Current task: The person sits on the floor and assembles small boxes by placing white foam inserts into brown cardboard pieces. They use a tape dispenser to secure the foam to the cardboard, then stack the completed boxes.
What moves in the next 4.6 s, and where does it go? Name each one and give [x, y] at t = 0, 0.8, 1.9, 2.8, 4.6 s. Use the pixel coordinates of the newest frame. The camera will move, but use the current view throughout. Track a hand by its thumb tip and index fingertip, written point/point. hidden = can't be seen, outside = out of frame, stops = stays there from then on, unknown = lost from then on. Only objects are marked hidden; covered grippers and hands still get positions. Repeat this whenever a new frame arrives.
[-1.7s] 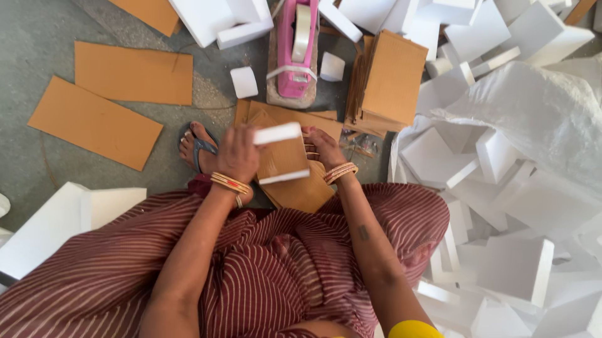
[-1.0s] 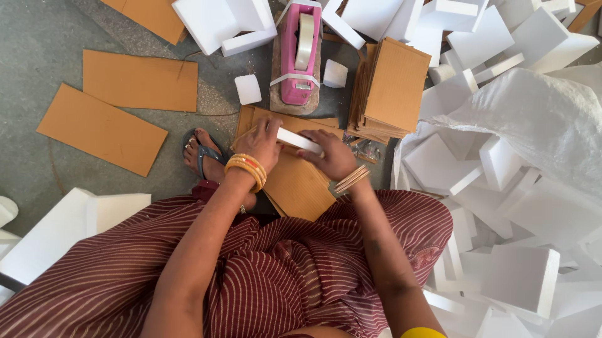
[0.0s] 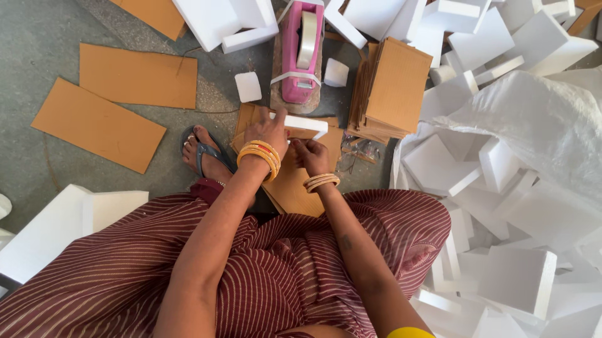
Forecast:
foam corner with taped cardboard: [299, 131] [300, 133] [295, 164] [275, 159] hidden
left hand: [284, 133]/[280, 112] [280, 143]/[279, 120] [278, 166]/[281, 149] [261, 146]/[253, 133] [257, 161]/[250, 141]
right hand: [296, 139]/[293, 144] [313, 108]/[322, 82] [295, 150]/[305, 118] [282, 154]/[321, 102] outside

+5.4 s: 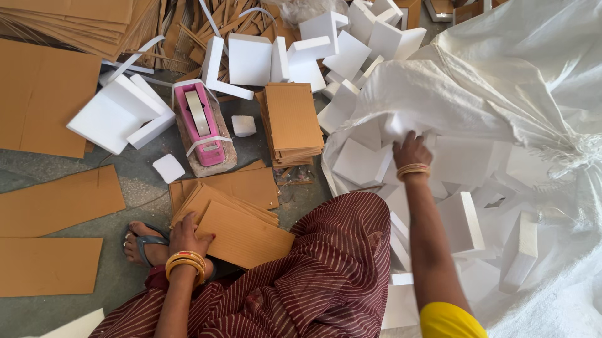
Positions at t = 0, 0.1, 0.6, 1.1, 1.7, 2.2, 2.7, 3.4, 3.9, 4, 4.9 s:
white L-shaped foam piece: [399, 127] [418, 114] [325, 156] [243, 202] [247, 197] [244, 220] [226, 207] [235, 211] [236, 212] [236, 212] [222, 191]
long brown cardboard sheet: [243, 237] [244, 237] [185, 220] [156, 226] [205, 231] [215, 195] hidden hidden hidden hidden hidden
short brown cardboard sheet: [293, 115] [293, 115] [293, 115] [293, 115] [293, 115] [293, 115] [293, 115] [293, 115] [292, 113] [294, 113] [239, 215]
left hand: [213, 236]/[194, 212] [214, 233]/[199, 216] [182, 210]/[169, 211] [192, 207]/[178, 208] [246, 205]/[217, 194] [223, 224]/[206, 213] [207, 230]/[191, 223] [224, 201]/[221, 186] [222, 205]/[222, 187] [223, 205]/[223, 188] [228, 190]/[222, 179]
right hand: [394, 141]/[412, 134] [409, 129]/[428, 121] [348, 162]/[353, 154] [252, 218]/[260, 171] [236, 232]/[239, 187] [255, 212]/[262, 183] [242, 219]/[247, 195] [253, 212]/[261, 193] [314, 153]/[288, 118] [320, 148]/[292, 119] [264, 233]/[235, 218]

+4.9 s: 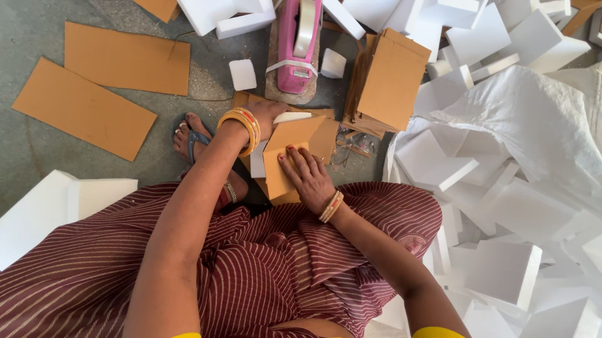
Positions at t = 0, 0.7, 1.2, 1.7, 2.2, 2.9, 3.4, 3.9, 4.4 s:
white L-shaped foam piece: [282, 122] [294, 123] [294, 123] [289, 120] [285, 117] [299, 118] [299, 118] [294, 120] [298, 133]
short brown cardboard sheet: [290, 155] [277, 161] [280, 156] [277, 151] [276, 151] [283, 153] [286, 150] [284, 151] [285, 162]
left hand: [288, 124]/[285, 110] [274, 133]/[279, 111] [274, 135]/[282, 112] [267, 123]/[268, 104] [272, 126]/[273, 106] [274, 126]/[281, 108] [272, 124]/[279, 106] [271, 128]/[278, 111] [276, 134]/[280, 124]
right hand: [300, 181]/[282, 154] [294, 168]/[283, 143] [294, 132]/[302, 110] [307, 102]/[305, 92] [300, 115]/[296, 119] [289, 131]/[315, 128] [311, 96]/[320, 72] [289, 98]/[307, 64] [293, 119]/[292, 102]

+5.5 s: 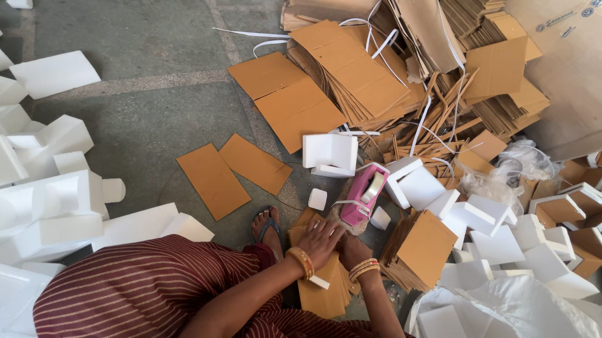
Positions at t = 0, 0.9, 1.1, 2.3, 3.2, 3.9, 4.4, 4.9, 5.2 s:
white L-shaped foam piece: [320, 280] [334, 253] [333, 253] [343, 250] [338, 259] [328, 279] [329, 263] [330, 246] [338, 248]
short brown cardboard sheet: [327, 265] [321, 271] [320, 273] [321, 271] [319, 276] [315, 288] [315, 280] [325, 264] [331, 262]
left hand: [328, 247]/[336, 229] [320, 247]/[322, 236] [320, 250]/[320, 242] [323, 247]/[332, 238] [317, 252]/[328, 243] [310, 264]/[323, 256] [315, 259]/[321, 247] [316, 271]/[311, 236] [326, 257]/[338, 228]
right hand: [339, 246]/[339, 230] [363, 209]/[360, 210] [363, 213]/[359, 213] [333, 257]/[346, 266] [357, 249]/[366, 232] [324, 257]/[340, 237] [346, 252]/[340, 251] [337, 269]/[348, 252] [338, 268]/[347, 247]

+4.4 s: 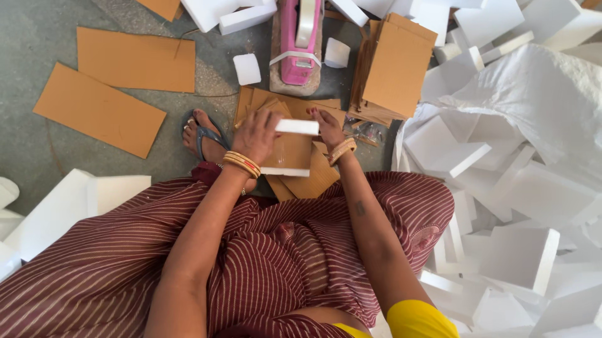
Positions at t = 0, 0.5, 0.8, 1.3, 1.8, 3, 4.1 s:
white L-shaped foam piece: [295, 129] [285, 113] [295, 112] [306, 120] [306, 107] [298, 109] [277, 92]
short brown cardboard sheet: [288, 152] [288, 134] [293, 130] [300, 130] [304, 119] [303, 121] [276, 135]
left hand: [278, 133]/[277, 118] [282, 147]/[260, 112] [287, 127]/[285, 87] [287, 126]/[284, 98] [290, 115]/[282, 90] [288, 125]/[286, 97] [254, 121]/[246, 106]
right hand: [309, 108]/[304, 107] [303, 134]/[309, 109] [303, 133]/[304, 105] [305, 49]/[305, 58] [295, 130]/[294, 131] [300, 86]/[313, 55] [315, 119]/[308, 105]

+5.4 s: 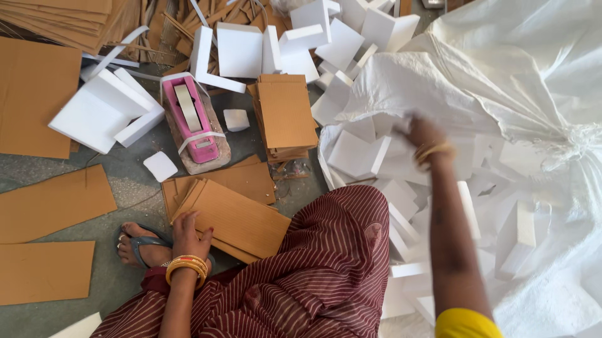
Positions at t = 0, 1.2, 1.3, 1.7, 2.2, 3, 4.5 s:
long brown cardboard sheet: [240, 221] [230, 227] [213, 220] [162, 216] [166, 221] [190, 190] hidden
white L-shaped foam piece: [406, 161] [370, 131] [367, 128] [221, 198] [228, 186] [228, 207] [233, 209]
left hand: [211, 228]/[198, 209] [216, 216]/[201, 205] [200, 208]/[187, 205] [179, 203]/[167, 205] [185, 207]/[176, 202] [211, 214]/[191, 206] [217, 198]/[217, 188]

